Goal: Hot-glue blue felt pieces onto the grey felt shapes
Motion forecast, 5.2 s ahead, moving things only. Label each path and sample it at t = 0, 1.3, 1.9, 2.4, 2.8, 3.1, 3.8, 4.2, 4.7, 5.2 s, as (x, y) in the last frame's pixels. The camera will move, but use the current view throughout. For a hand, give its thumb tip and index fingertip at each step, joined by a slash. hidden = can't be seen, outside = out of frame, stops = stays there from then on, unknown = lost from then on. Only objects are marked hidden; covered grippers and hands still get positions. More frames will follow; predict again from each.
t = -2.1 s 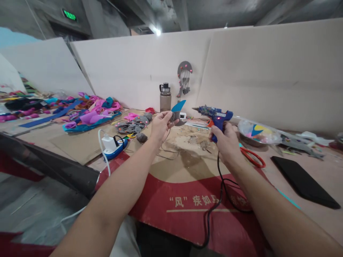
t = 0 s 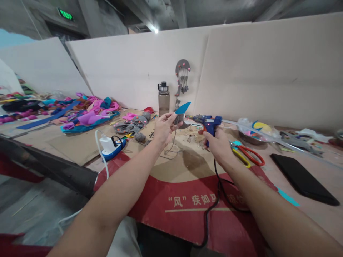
blue felt crescent wrapped in grey yarn: (181, 114) (196, 124) (197, 126) (195, 130) (193, 134) (192, 135) (198, 133) (195, 128) (195, 129) (192, 131)
blue hot glue gun: (209, 124) (205, 145) stops
left hand: (178, 112)/(175, 116) (193, 121)/(190, 124) (192, 123)/(192, 125) (191, 124)/(194, 125) (193, 128)/(196, 130) (199, 130)/(195, 129) (197, 135)/(201, 133) (194, 129)/(196, 130) (194, 128)/(195, 130) (191, 129)/(190, 130)
right hand: (202, 131)/(204, 129) (201, 125)/(199, 126) (201, 127)/(202, 131) (199, 129)/(203, 132) (195, 132)/(195, 127) (193, 131)/(192, 132) (198, 131)/(202, 135) (198, 133)/(201, 128) (202, 130)/(200, 131) (198, 134)/(199, 133)

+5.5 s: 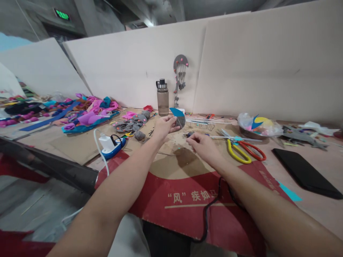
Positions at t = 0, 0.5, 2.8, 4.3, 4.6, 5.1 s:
blue felt crescent wrapped in grey yarn: (180, 118) (175, 115) (180, 116) (179, 116) (183, 118) (192, 122)
blue hot glue gun: (192, 135) (192, 135) hidden (206, 122) (201, 134) (201, 135)
left hand: (178, 117)/(178, 119) (169, 114)/(170, 114) (178, 118)/(179, 119) (177, 116)/(177, 118) (181, 118)/(181, 119) (188, 123)/(191, 122)
right hand: (188, 139)/(189, 144) (194, 136)/(194, 136) unknown

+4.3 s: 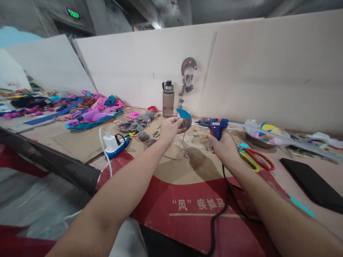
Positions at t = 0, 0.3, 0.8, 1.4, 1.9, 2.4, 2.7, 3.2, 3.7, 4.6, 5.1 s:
blue felt crescent wrapped in grey yarn: (186, 119) (190, 121) (200, 126) (199, 127) (200, 129) (202, 129) (201, 129) (202, 129) (200, 129) (201, 129) (206, 129)
blue hot glue gun: (216, 126) (209, 139) (211, 141) (215, 144) stops
left hand: (184, 118)/(183, 120) (187, 121)/(188, 122) (195, 127)/(198, 126) (197, 127)/(198, 129) (198, 127)/(197, 130) (199, 128)/(197, 131) (199, 127)/(197, 131) (200, 127)/(197, 131) (201, 127)/(197, 131) (203, 125)/(197, 129) (206, 131)/(204, 130)
right hand: (207, 135)/(210, 131) (207, 142)/(214, 142) (192, 135)/(199, 131) (207, 130)/(207, 133) (208, 130)/(209, 133) (208, 128)/(209, 132) (207, 129)/(209, 133) (206, 132)/(213, 136) (204, 135)/(208, 137) (201, 134)/(203, 137) (205, 131)/(208, 134)

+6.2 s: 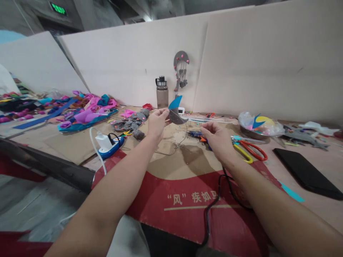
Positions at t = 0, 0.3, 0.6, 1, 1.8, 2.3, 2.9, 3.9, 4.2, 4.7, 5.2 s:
blue felt crescent wrapped in grey yarn: (174, 111) (177, 113) (185, 117) (172, 112) (175, 114) (174, 112) (191, 124) (176, 116) (182, 117) (176, 115) (179, 114)
blue hot glue gun: (199, 136) (199, 136) (199, 136) (199, 136) (199, 136) hidden hidden (202, 136) (204, 135) (214, 114) (208, 116)
left hand: (170, 109)/(169, 111) (172, 111)/(172, 113) (181, 115)/(180, 116) (169, 110)/(168, 112) (171, 112)/(170, 114) (169, 112)/(170, 112) (185, 122)/(187, 123) (172, 115)/(172, 116) (177, 116)/(178, 116) (173, 114)/(172, 116) (177, 113)/(176, 116)
right hand: (199, 128)/(200, 129) (198, 126)/(199, 129) (197, 130)/(199, 135) (197, 130)/(200, 128) (193, 131)/(194, 130) (186, 141)/(185, 140) (199, 129)/(198, 130) (200, 136)/(206, 138) (205, 141)/(207, 139) (205, 126)/(210, 121) unknown

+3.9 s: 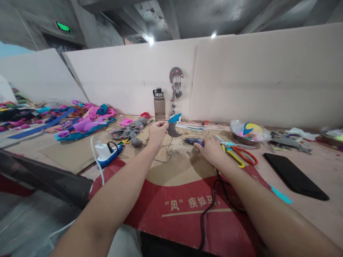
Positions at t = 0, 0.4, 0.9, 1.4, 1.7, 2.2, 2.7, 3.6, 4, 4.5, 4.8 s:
blue felt crescent wrapped in grey yarn: (173, 124) (178, 125) (172, 124) (175, 123) (176, 123) (177, 124) (177, 125) (175, 123) (179, 124) (186, 126) (181, 124)
blue hot glue gun: (197, 143) (198, 142) (205, 123) (200, 125) (196, 126) (195, 127) (195, 128) (202, 128) (195, 145) (195, 146) (196, 148)
left hand: (169, 123)/(169, 124) (173, 124)/(174, 125) (169, 123)/(169, 125) (174, 122)/(172, 124) (175, 122)/(173, 124) (175, 122)/(175, 124) (174, 123)/(175, 124) (172, 121)/(172, 123) (177, 124)/(177, 124) (183, 126)/(183, 125) (179, 123)/(177, 124)
right hand: (196, 143)/(201, 144) (201, 147)/(202, 146) (199, 133)/(203, 129) unknown

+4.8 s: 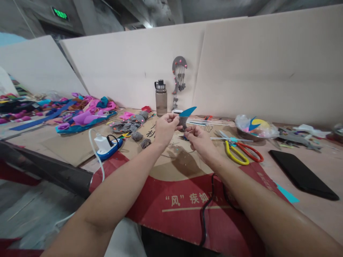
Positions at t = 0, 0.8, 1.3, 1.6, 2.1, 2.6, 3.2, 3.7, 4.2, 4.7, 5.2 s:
blue felt crescent wrapped in grey yarn: (183, 118) (190, 124) (192, 125) (192, 126) stops
left hand: (181, 116)/(180, 117) (185, 124)/(186, 123) (188, 124)/(187, 125) (189, 124)/(188, 125) (189, 124)/(188, 126) (187, 125)/(186, 127) (193, 126)/(189, 129) (195, 133)/(193, 129) (194, 131)/(195, 129) (192, 128)/(192, 130) (193, 128)/(191, 129)
right hand: (183, 133)/(187, 131) (188, 129)/(193, 129) (196, 127)/(198, 128) (198, 127)/(198, 128) (197, 127)/(198, 131) (193, 128)/(201, 133) (194, 127)/(198, 132) (195, 129)/(194, 131) (196, 129)/(198, 129) stops

